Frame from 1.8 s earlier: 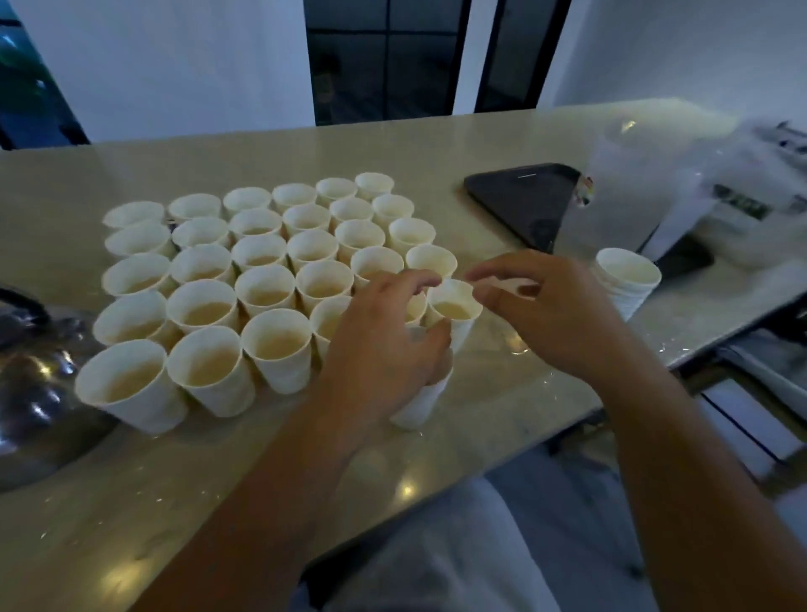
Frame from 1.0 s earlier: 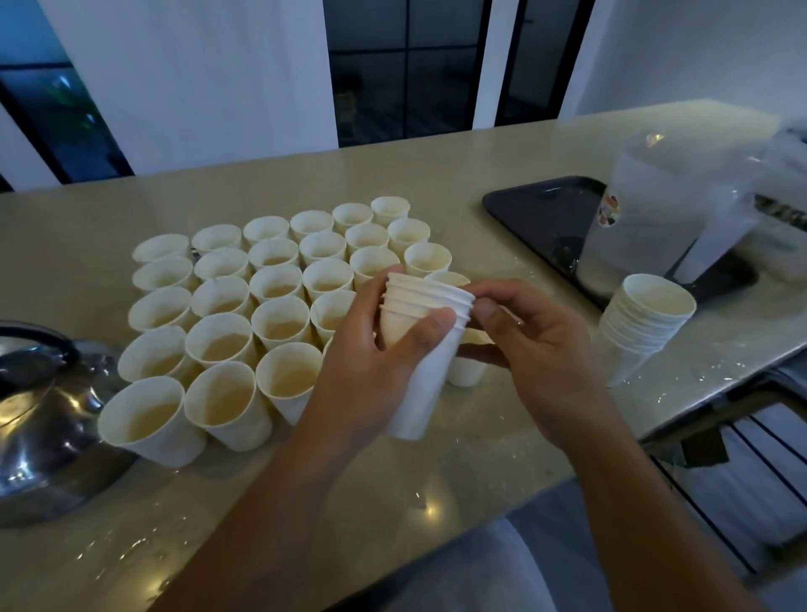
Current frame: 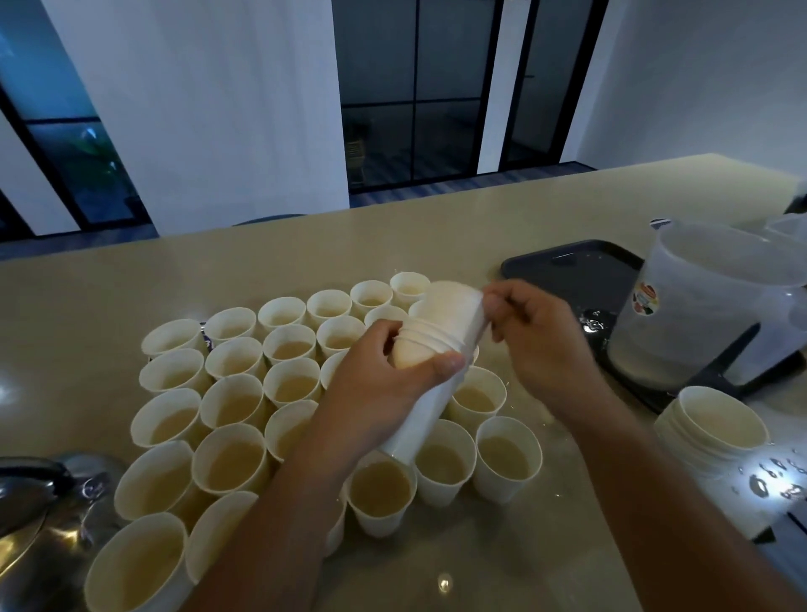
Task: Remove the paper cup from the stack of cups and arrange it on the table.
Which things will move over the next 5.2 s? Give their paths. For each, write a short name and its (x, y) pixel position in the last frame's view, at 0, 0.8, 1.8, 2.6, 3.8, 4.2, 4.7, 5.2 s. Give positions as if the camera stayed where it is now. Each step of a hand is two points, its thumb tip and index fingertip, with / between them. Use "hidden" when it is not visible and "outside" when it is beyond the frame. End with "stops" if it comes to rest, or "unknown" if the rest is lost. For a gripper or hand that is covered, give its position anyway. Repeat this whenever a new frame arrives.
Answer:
short stack of white paper cups: (421, 391) (409, 370) (422, 357) (396, 371) (449, 385) (424, 378) (440, 378) (530, 305)
white paper cup: (451, 315) (446, 287) stops
white paper cup: hidden hidden hidden hidden (471, 266) (502, 354) (491, 343) (492, 337)
left hand: (460, 346)/(420, 321) (440, 332)/(399, 308) (441, 314)/(403, 302) (410, 328)/(372, 309) (483, 350)/(438, 321) (456, 347)/(397, 304) (471, 369)/(407, 328) (542, 335)/(499, 268)
right hand: (490, 300)/(471, 303) (460, 289)/(452, 292) (447, 303)/(433, 318) (488, 317)/(478, 314) (517, 233)/(502, 238) (518, 358)/(511, 354) (502, 352)/(497, 323) (569, 313)/(552, 296)

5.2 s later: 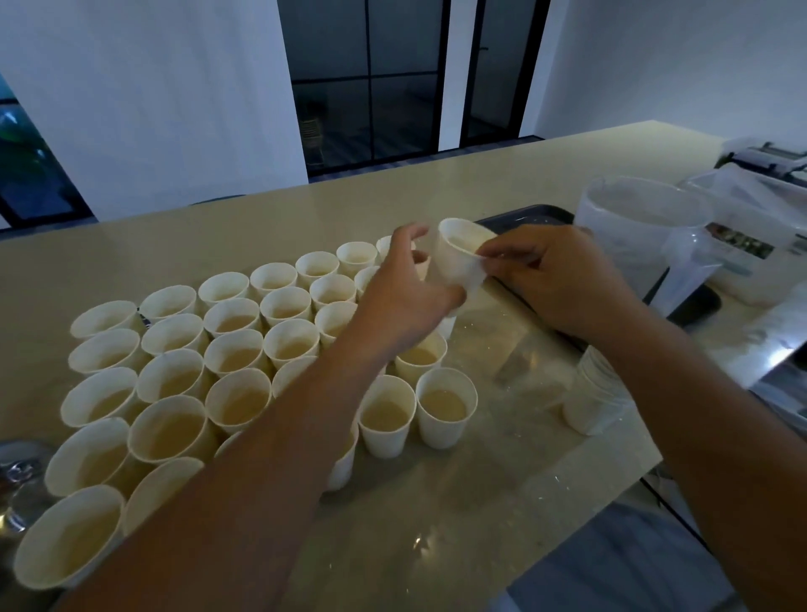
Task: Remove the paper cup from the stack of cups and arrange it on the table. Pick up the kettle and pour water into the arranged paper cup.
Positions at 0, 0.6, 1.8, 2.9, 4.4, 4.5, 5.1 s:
steel kettle with black handle: (20, 502) (20, 502) (20, 502) outside (492, 213) (492, 216) (496, 220)
short stack of white paper cups: (458, 256) (464, 338) hidden hidden (463, 335) stops
left hand: (468, 283)/(427, 223) (452, 317)/(450, 313) outside outside (443, 167)/(431, 160) (442, 172)/(429, 168) (436, 189)/(424, 184)
right hand: (492, 260)/(478, 246) (474, 347)/(464, 334) outside outside (429, 129)/(453, 143) (429, 136)/(450, 148) (422, 160)/(440, 164)

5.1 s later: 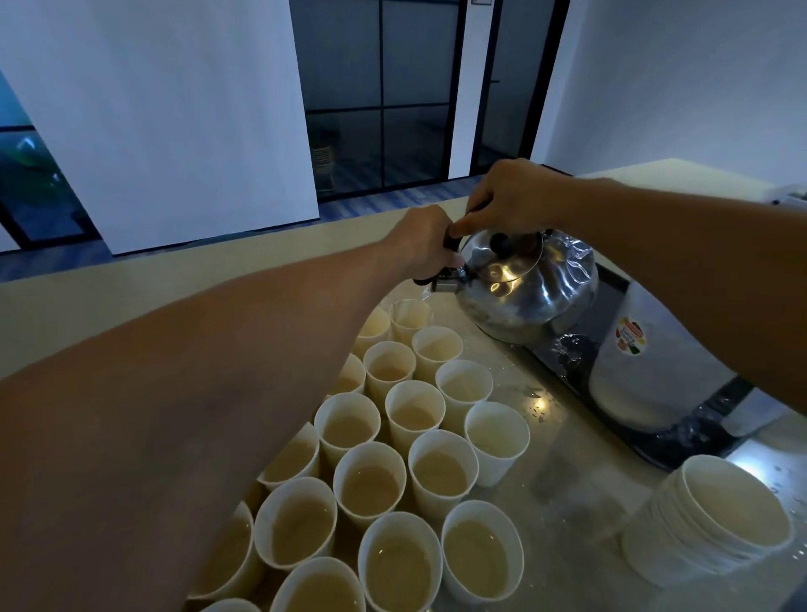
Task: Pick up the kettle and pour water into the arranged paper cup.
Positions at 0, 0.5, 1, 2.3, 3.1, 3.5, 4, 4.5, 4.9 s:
steel kettle with black handle: (526, 284) (526, 289) (524, 287) (539, 301) (550, 303) (550, 305) (550, 310) (576, 330) (598, 344)
left hand: (461, 257)/(446, 249) (463, 260)/(450, 254) (460, 250)/(450, 245) (478, 256)/(465, 246) (485, 286)/(471, 276) (487, 288)/(471, 277) (496, 268)/(482, 257) (502, 263)/(500, 254) (509, 264)/(505, 246)
right hand: (447, 230)/(467, 232) (450, 234)/(469, 235) (449, 223)/(468, 228) (470, 226)/(487, 232) (474, 257)/(489, 257) (473, 262)/(488, 259) (492, 241)/(503, 247) (510, 233)/(533, 245) (511, 221)/(540, 241)

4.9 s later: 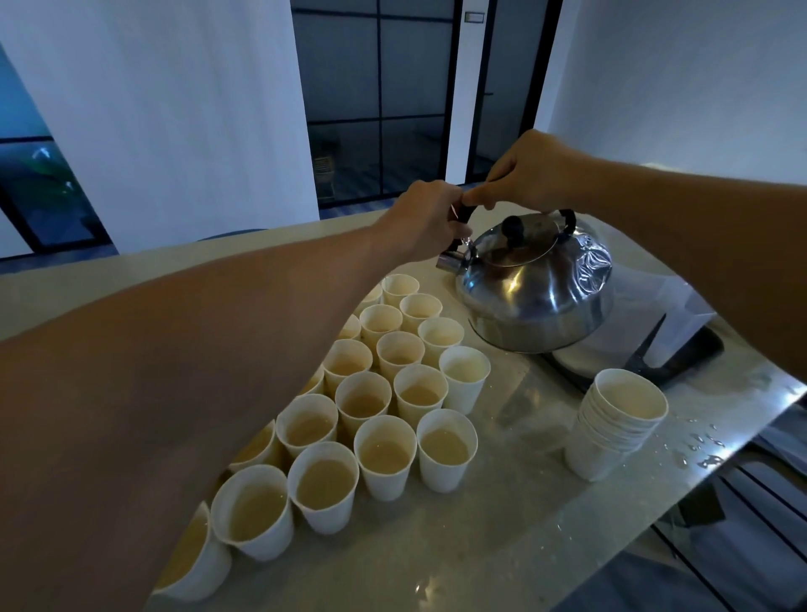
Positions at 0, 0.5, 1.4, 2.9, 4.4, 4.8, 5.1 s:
steel kettle with black handle: (532, 284) (560, 290) (590, 297) (606, 301) (660, 322) stops
left hand: (468, 228)/(466, 215) (485, 230)/(479, 221) (501, 240)/(493, 234) (522, 231)/(516, 221) (543, 264)/(533, 254) stops
right hand: (463, 190)/(486, 206) (472, 198)/(507, 214) (489, 206)/(523, 219) (514, 194)/(549, 209) (535, 226)/(573, 236) stops

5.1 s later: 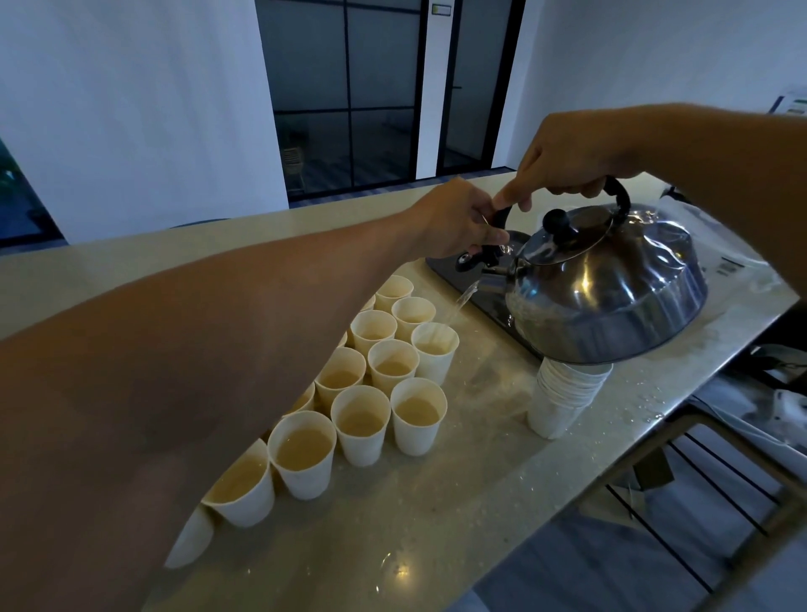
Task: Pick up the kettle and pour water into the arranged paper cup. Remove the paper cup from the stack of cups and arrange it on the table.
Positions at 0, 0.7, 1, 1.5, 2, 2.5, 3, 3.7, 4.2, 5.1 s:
steel kettle with black handle: (603, 284) (516, 337) outside outside outside outside outside outside hidden hidden
tall stack of white paper cups: (565, 396) (565, 396) (565, 396) (565, 396) (565, 396) (565, 396) (565, 396) (565, 396) (565, 396) (521, 425)
left hand: (504, 242)/(495, 231) (449, 216)/(444, 206) (363, 374)/(359, 352) outside/(242, 599) outside outside outside outside (487, 361)/(519, 320) (564, 421)/(521, 367)
right hand: (495, 202)/(528, 211) (445, 161)/(480, 194) (347, 319)/(401, 337) outside/(285, 595) outside/(234, 604) outside outside (21, 471)/outside (541, 343)/(541, 318) (534, 378)/(520, 394)

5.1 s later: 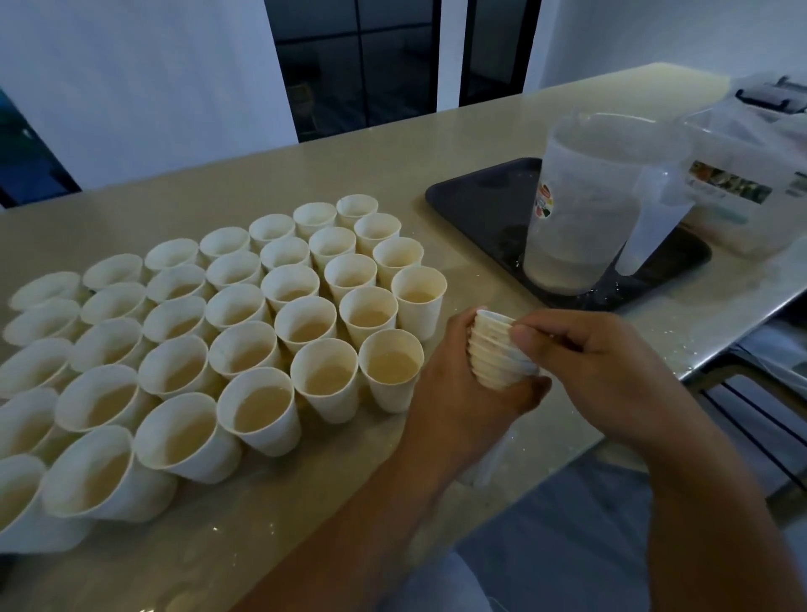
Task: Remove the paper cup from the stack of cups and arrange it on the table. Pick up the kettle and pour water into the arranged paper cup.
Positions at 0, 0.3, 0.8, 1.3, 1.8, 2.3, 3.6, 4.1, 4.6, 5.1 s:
steel kettle with black handle: hidden hidden hidden hidden hidden hidden outside outside hidden (307, 175)
tall stack of white paper cups: (499, 385) (490, 377) (482, 408) (452, 411) (445, 414) (468, 405) hidden hidden hidden (412, 441)
white paper cup: hidden hidden (535, 232) (442, 326) stops
left hand: (553, 380)/(503, 316) (549, 368)/(497, 308) (537, 415)/(487, 330) (500, 452)/(456, 332) (489, 448)/(441, 344) (506, 432)/(472, 312) outside outside outside outside
right hand: (514, 329)/(496, 349) (509, 310)/(490, 320) (568, 204)/(572, 189) (445, 356)/(436, 343) (457, 349)/(447, 301) (530, 288)/(529, 256) outside outside outside outside

